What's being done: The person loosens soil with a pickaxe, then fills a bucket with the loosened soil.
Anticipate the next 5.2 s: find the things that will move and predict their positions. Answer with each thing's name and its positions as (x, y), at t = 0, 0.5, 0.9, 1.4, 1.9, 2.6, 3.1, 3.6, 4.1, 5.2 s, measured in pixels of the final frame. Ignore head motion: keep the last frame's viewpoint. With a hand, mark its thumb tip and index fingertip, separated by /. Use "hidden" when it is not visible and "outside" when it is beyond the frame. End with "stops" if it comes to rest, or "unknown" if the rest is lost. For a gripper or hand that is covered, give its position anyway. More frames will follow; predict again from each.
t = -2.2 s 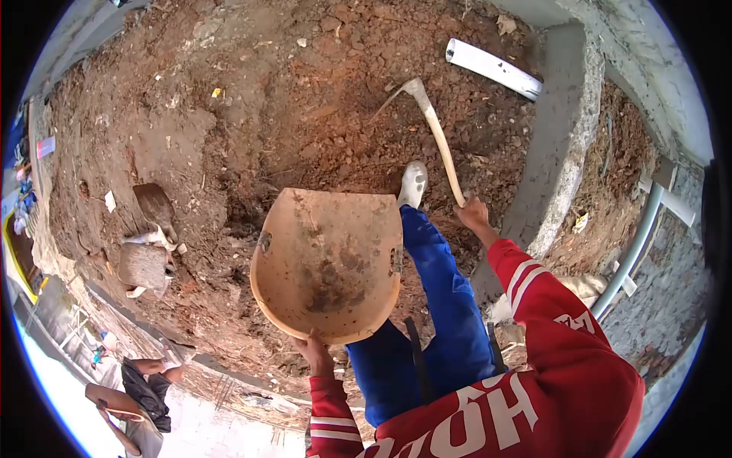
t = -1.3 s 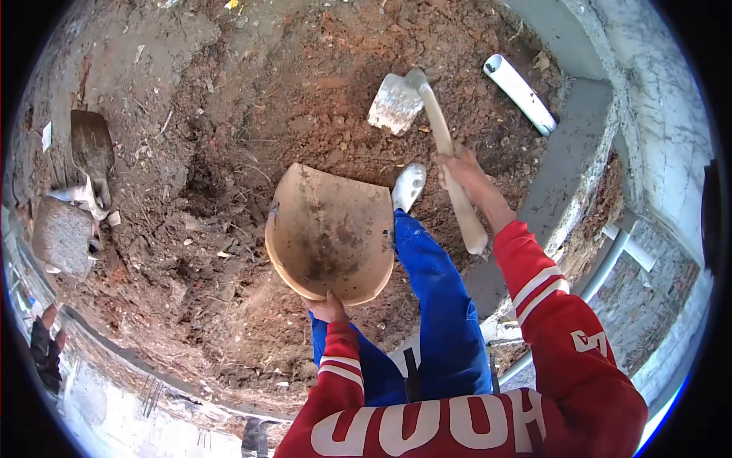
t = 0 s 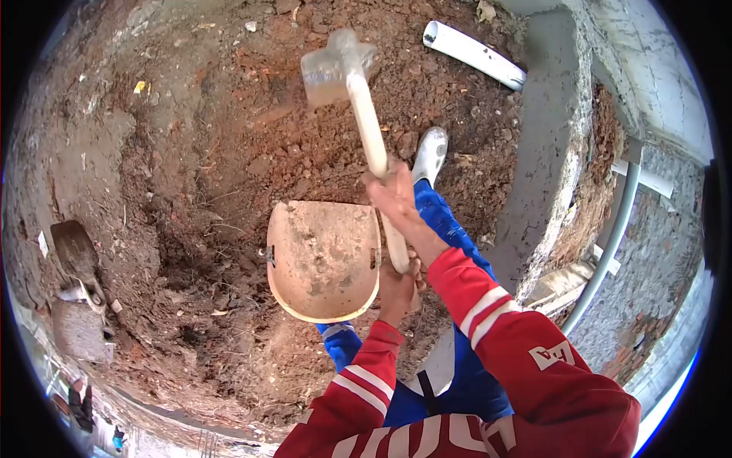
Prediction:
wooden-handled hoe (pickaxe): (369, 132) (413, 48) (411, 164) (371, 229) (366, 194) (413, 208) (302, 26) (318, 190) (396, 227) (311, 241)
left hand: (416, 259)/(413, 254) (414, 153)/(402, 157) (388, 268)/(376, 266) (335, 345)/(332, 337) (386, 272)/(379, 274) (332, 315)/(320, 311) (298, 136)/(284, 139) (323, 295)/(311, 296) (327, 334)/(316, 328) (337, 344)/(334, 348)
right hand: (368, 174)/(376, 165) (403, 53)/(410, 62) (391, 176)/(392, 184) (325, 297)/(331, 289) (354, 187)/(369, 178) (345, 269)/(352, 265) (270, 24)/(279, 28) (307, 193)/(309, 203) (328, 289)/(335, 283) (303, 272)/(316, 265)

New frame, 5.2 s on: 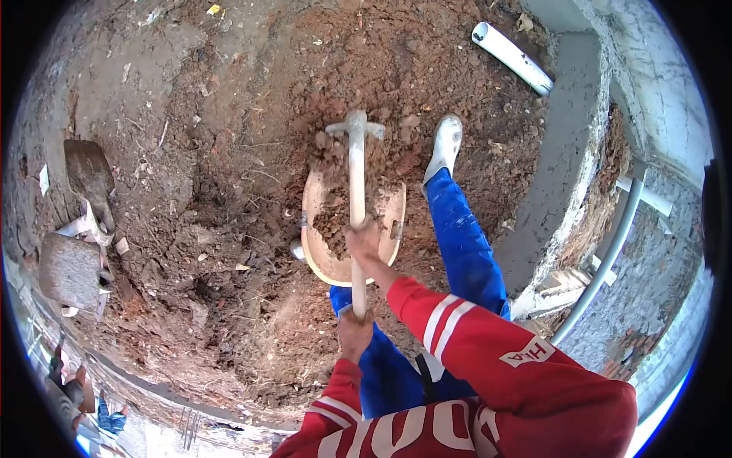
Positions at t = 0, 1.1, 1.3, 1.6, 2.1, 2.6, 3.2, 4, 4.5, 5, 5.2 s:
wooden-handled hoe (pickaxe): (357, 197) (371, 157) (384, 185) (372, 261) outside (350, 178) (480, 49) (387, 269) (502, 5) (418, 127) (389, 186)
left hand: (370, 307)/(365, 313) (394, 252)/(384, 255) (390, 297)/(380, 301) (337, 349)/(327, 347) (405, 128)/(387, 121) (369, 295)/(357, 298) (403, 205)/(388, 193) (344, 362)/(337, 360) (477, 101)/(460, 99) (430, 229)/(422, 233) (389, 290)/(382, 290)
right hand: (346, 226)/(357, 222) (361, 167)/(366, 176) (370, 204)/(374, 210) (342, 287)/(344, 289) outside/(456, 1) (334, 207)/(342, 208) (402, 111)/(411, 113) (354, 303)/(357, 305) (493, 4)/(503, 10) (408, 150)/(417, 149) (376, 212)/(386, 211)

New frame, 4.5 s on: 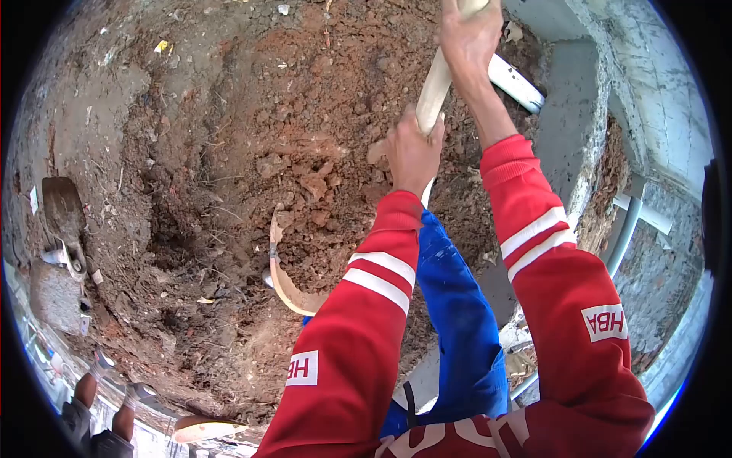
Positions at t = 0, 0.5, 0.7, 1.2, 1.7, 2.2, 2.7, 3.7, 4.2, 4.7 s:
wooden-handled hoe (pickaxe): (467, 9) (380, 160) (348, 225) (439, 254) (370, 46) (339, 201) hidden (357, 269) hidden (301, 145)
left hand: (438, 134)/(419, 131) (391, 273)/(383, 275) (348, 332)/(342, 331) (325, 337)/(317, 326) (359, 147)/(347, 144) (344, 331)/(332, 326) (438, 187)/(415, 165) (340, 371)/(332, 366) (463, 114)/(441, 95) (311, 243)/(297, 249)
right hand: (452, 9)/(467, 15) (368, 187)/(381, 183) (334, 253)/(346, 251) (354, 302)/(360, 298) (345, 74)/(353, 73) (318, 224)/(324, 224) unknown

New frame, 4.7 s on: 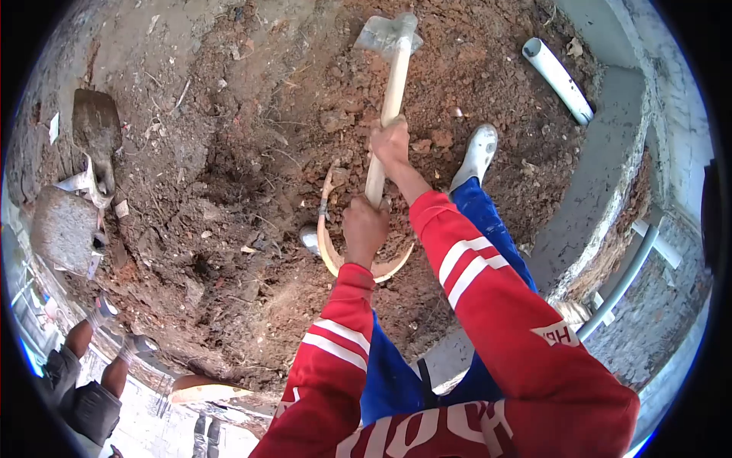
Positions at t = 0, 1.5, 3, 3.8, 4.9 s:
wooden-handled hoe (pickaxe): (392, 101) (409, 189) (426, 238) (533, 43) (403, 145)
left hand: (385, 200)/(367, 204) (395, 313)/(381, 311) (392, 348)/(380, 346) (486, 116)/(472, 111) (421, 244)/(418, 247)
right hand: (371, 121)/(381, 121) (385, 216)/(391, 220) (397, 266)/(402, 270) (515, 29)/(518, 34) (393, 156)/(410, 148)

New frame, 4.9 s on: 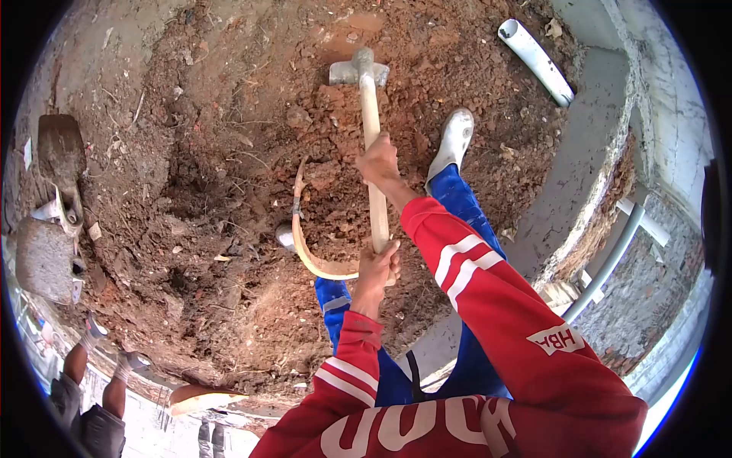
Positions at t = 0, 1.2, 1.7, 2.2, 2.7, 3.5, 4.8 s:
wooden-handled hoe (pickaxe): (372, 137) (503, 79) (393, 175) (379, 279) (529, 148) (502, 161) (502, 161)
tan scoop bucket with wrapped handles: (343, 221) (343, 221) (343, 221) (343, 221) (343, 221) (343, 223) (324, 326)
left hand: (397, 240)/(394, 243) (456, 172)/(439, 159) (398, 279)/(393, 283) (314, 368)/(308, 365) (492, 284)/(481, 272) (329, 227)/(313, 215) (277, 337)/(283, 338)
right hand: (363, 149)/(380, 139) (496, 55)/(515, 60) (382, 200)/(399, 193) (339, 319)/(342, 320) (518, 165)/(521, 164) (390, 237)/(393, 241) (377, 336)/(372, 324)

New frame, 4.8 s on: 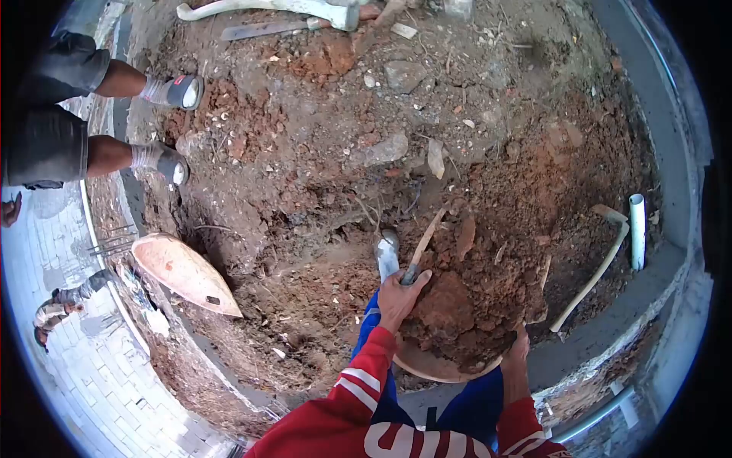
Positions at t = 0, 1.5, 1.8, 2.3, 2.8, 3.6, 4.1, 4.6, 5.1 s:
wooden-handled hoe (pickaxe): (603, 266) (603, 266) (603, 266) (598, 278) (610, 304) (525, 283) (537, 283) (565, 279) (664, 329)
tan scoop bucket with wrapped handles: (471, 292) (266, 131) (266, 131) (266, 131) (266, 131) (266, 131) (266, 131) (266, 131) hidden
pinkish scoop bucket with slot handles: (185, 274) (195, 300) (257, 350) (460, 270) (429, 280) (420, 274) (406, 282) (413, 281) (413, 281)
left hand: (426, 271)/(409, 281) (153, 289)/(159, 273) (212, 387)/(205, 368) (434, 308)/(417, 288) (413, 251)/(405, 221) (380, 303)/(371, 299) (376, 312)/(360, 313) (496, 318)/(493, 303) (609, 322)/(606, 314)
right hand: (517, 320)/(507, 314) (380, 233)/(384, 230) (520, 321)/(532, 322) (560, 303)/(564, 307) (563, 333)/(560, 337) (509, 314)/(507, 318) (511, 317)/(512, 321) (548, 271)/(547, 272) (665, 315)/(665, 314)

